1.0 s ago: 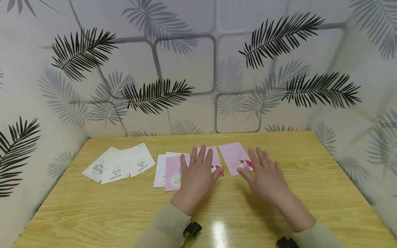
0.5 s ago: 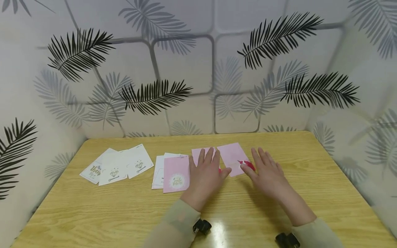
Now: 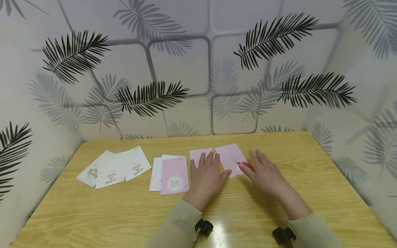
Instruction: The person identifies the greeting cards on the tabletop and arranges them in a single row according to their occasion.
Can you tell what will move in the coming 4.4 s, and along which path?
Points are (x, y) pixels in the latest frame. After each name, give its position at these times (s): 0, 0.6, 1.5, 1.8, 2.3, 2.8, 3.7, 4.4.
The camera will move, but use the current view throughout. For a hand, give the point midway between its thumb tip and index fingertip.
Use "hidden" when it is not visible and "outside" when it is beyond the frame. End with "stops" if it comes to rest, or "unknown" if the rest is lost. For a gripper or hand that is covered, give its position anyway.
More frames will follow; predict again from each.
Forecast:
pink unicorn greeting card: (233, 159) (233, 159) (233, 159) (233, 159) (233, 157) (237, 150) (274, 149) (287, 153)
left hand: (223, 159) (224, 162) (223, 165) (223, 164) (223, 165) (227, 158) (262, 155) (275, 163)
right hand: (242, 155) (240, 160) (241, 164) (241, 165) (244, 158) (250, 152) (285, 152) (298, 157)

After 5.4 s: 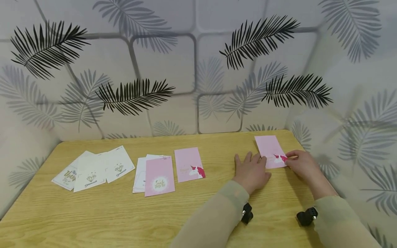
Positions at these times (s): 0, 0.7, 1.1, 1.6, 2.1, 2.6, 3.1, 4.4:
right hand: (282, 157) (282, 157) (281, 157) (286, 156) (276, 152) (253, 147) (225, 149) (203, 159)

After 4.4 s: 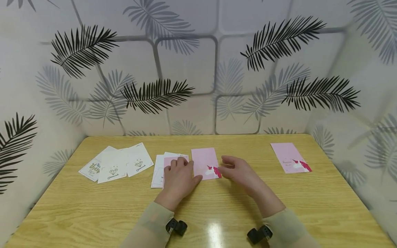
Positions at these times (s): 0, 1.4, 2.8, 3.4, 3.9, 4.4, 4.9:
pink unicorn greeting card: (206, 163) (207, 162) (225, 148) (246, 150) (257, 153) (264, 157) (266, 159)
left hand: (198, 167) (199, 165) (215, 154) (236, 155) (249, 158) (257, 161) (260, 162)
right hand: (219, 160) (218, 161) (236, 153) (256, 154) (267, 157) (275, 160) (274, 164)

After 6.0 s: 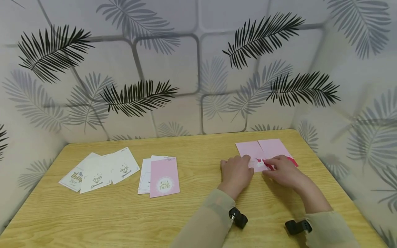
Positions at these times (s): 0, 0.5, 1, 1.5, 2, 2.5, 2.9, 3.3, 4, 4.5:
left hand: (248, 161) (248, 161) (248, 161) (249, 161) (248, 161) (248, 161) (247, 159) (233, 152) (179, 153) (162, 159)
right hand: (260, 164) (260, 164) (260, 164) (261, 162) (263, 163) (261, 165) (263, 162) (258, 154) (220, 151) (199, 155)

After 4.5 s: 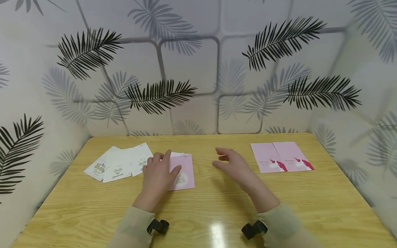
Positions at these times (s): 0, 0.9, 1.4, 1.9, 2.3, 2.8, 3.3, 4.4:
pink card with gold lettering in a white circle: (181, 172) (181, 172) (180, 172) (180, 172) (180, 173) (180, 172) (179, 170) (202, 151)
left hand: (178, 156) (176, 164) (176, 165) (176, 165) (176, 166) (176, 165) (176, 165) (192, 149)
right hand: (215, 153) (196, 159) (194, 162) (192, 164) (192, 162) (192, 159) (191, 164) (213, 149)

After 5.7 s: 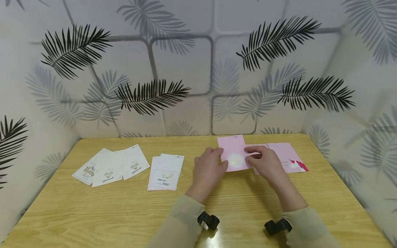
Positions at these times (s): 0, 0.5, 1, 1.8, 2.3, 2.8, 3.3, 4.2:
left hand: (223, 154) (227, 158) (229, 160) (230, 161) (230, 162) (231, 162) (228, 157) (170, 155)
right hand: (242, 151) (244, 157) (243, 160) (241, 164) (241, 164) (241, 165) (244, 156) (207, 152)

